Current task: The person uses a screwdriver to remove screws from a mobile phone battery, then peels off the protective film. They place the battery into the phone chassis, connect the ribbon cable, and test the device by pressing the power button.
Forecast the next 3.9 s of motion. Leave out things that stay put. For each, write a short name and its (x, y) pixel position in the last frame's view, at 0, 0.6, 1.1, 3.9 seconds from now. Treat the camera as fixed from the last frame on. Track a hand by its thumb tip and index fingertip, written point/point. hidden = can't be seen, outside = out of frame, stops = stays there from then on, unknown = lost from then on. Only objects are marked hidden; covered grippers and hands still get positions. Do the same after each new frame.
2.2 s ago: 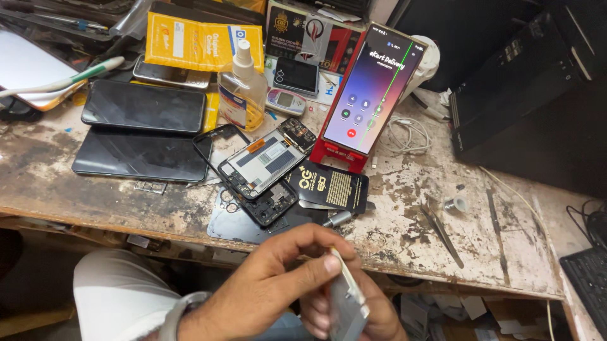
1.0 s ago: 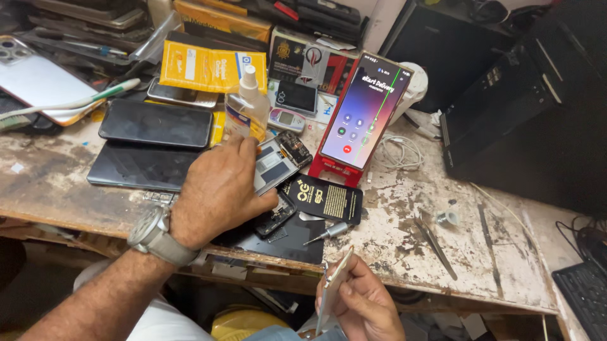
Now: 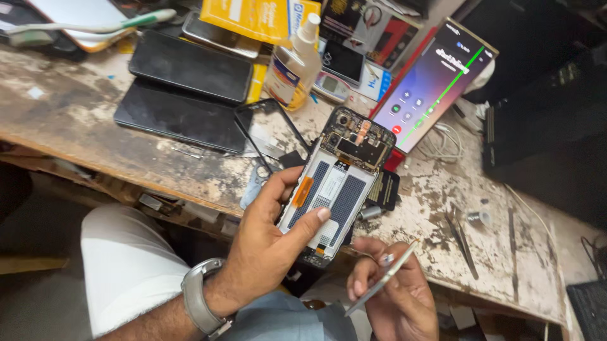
silver phone battery with orange pull tab: (381, 280) (333, 276) (358, 295) (601, 303)
opened phone chassis with black screen: (334, 188) (350, 206) (349, 218) hidden
left hand: (321, 214)/(314, 176) (317, 210)/(323, 180) (332, 241)/(330, 188) unknown
right hand: (390, 276)/(382, 262) (349, 279)/(351, 264) (379, 291)/(374, 274) outside

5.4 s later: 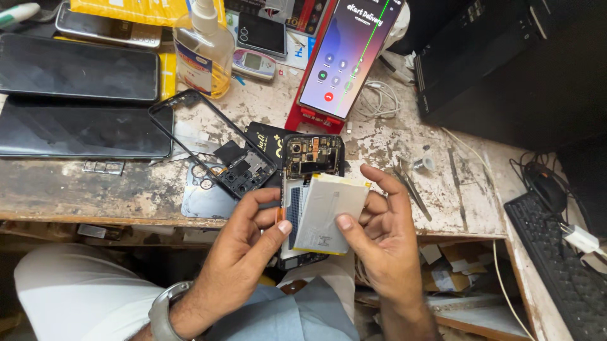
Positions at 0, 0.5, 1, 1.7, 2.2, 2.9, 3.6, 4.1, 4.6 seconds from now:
silver phone battery with orange pull tab: (329, 214) (379, 203) (367, 260) (319, 258) (317, 265) (345, 235) (316, 224) (316, 228) (315, 231)
opened phone chassis with black screen: (305, 194) (299, 193) (300, 197) (306, 206) (311, 212) (314, 216) (313, 201) (313, 207) (317, 215)
left hand: (283, 228)/(284, 197) (276, 221)/(276, 189) (278, 226)/(275, 193) (286, 237)/(303, 223) (298, 245)/(297, 241) (292, 234)/(280, 186) (284, 229)/(287, 201) (287, 235)/(285, 204) (294, 243)/(291, 208)
right hand: (342, 219)/(364, 173) (420, 194)/(385, 172) (393, 233)/(375, 183) (337, 233)/(333, 223) (318, 241)/(318, 236) (386, 216)/(386, 189) (331, 204)/(345, 184) (324, 212)/(346, 186) (315, 215)/(349, 196)

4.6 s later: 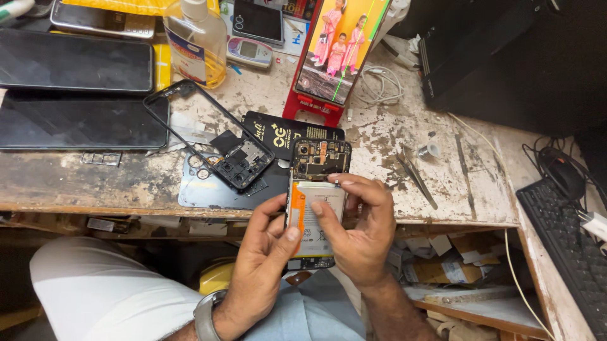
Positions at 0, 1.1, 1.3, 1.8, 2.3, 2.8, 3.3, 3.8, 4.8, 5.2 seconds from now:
silver phone battery with orange pull tab: (314, 220) (310, 225) (310, 225) (311, 226) (311, 229) (310, 228) (309, 237) (300, 258) (287, 264) (280, 247)
opened phone chassis with black screen: (316, 204) (316, 209) (315, 209) (315, 211) (315, 213) (315, 211) (314, 222) (305, 239) (290, 243) (282, 230)
left hand: (293, 232)/(290, 197) (294, 247)/(285, 208) (295, 245)/(287, 207) (293, 245)/(287, 207) (295, 255)/(292, 212) (295, 246)/(290, 207) (289, 255)/(286, 216) (255, 239)/(323, 238) (271, 260)/(314, 232) (245, 230)/(308, 249)
right hand: (313, 204)/(347, 183) (338, 194)/(332, 187) (337, 192)/(332, 185) (340, 195)/(331, 182) (338, 195)/(329, 177) (338, 197)/(335, 175) (336, 208)/(333, 186) (330, 217)/(323, 190) (305, 229)/(310, 213) (316, 227)/(317, 198)

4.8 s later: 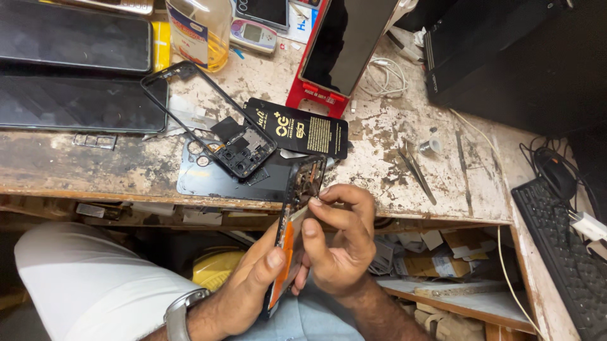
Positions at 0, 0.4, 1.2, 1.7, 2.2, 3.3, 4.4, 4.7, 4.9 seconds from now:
silver phone battery with orange pull tab: (288, 256) (282, 239) hidden hidden hidden hidden hidden hidden hidden
opened phone chassis with black screen: (292, 235) (284, 222) (311, 199) (313, 198) (316, 198) (308, 191) (317, 183) stops
left hand: (274, 252)/(315, 225) (248, 221)/(309, 241) (315, 265)/(291, 159) (313, 264)/(289, 156) (316, 264)/(290, 154) (302, 253)/(271, 147) (305, 243)/(280, 138) stops
right hand: (307, 221)/(314, 205) (319, 220)/(321, 190) (332, 237)/(326, 197) (328, 234)/(324, 191) (330, 234)/(325, 189) (325, 230)/(324, 196) (330, 223)/(332, 185) stops

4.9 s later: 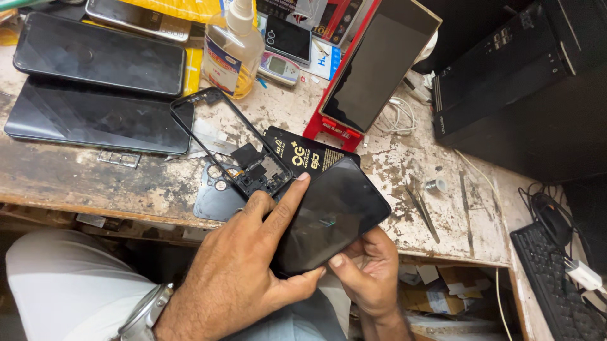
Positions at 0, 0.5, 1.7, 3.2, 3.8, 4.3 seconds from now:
silver phone battery with orange pull tab: hidden hidden hidden (291, 245) (277, 261) hidden
opened phone chassis with black screen: (328, 219) (327, 218) (331, 219) (299, 215) (285, 243) (303, 237)
left hand: (316, 279)/(301, 173) (317, 275)/(300, 174) (319, 279)/(304, 175) (285, 262)/(302, 202) (245, 251)/(305, 272) (312, 292)/(300, 190)
right hand: (336, 256)/(339, 221) (335, 254)/(337, 222) (337, 257)/(341, 220) (341, 269)/(340, 207) (292, 263)/(315, 202) (330, 257)/(338, 205)

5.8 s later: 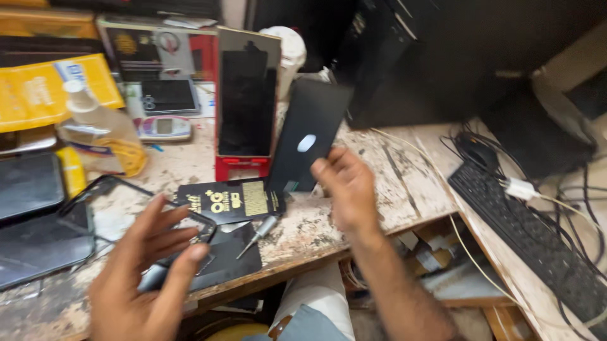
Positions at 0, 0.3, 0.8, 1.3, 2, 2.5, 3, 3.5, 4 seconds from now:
opened phone chassis with black screen: (307, 139) (371, 101) (357, 113) (346, 120) (239, 141) stops
black smartphone in a black case: (24, 187) (24, 187) (24, 187) (24, 187) (24, 187) (12, 183) outside outside outside
left hand: (194, 250)/(160, 200) (162, 266)/(129, 226) (161, 280)/(126, 239) (168, 284)/(141, 241) (86, 302)/(72, 273) outside outside outside outside
right hand: (315, 167)/(317, 159) (366, 123)/(373, 119) (363, 130)/(377, 121) (373, 128)/(385, 114) (326, 194)/(334, 180) (324, 184)/(331, 174) (299, 198)/(304, 182) (299, 197)/(301, 187) (320, 181)/(322, 178)

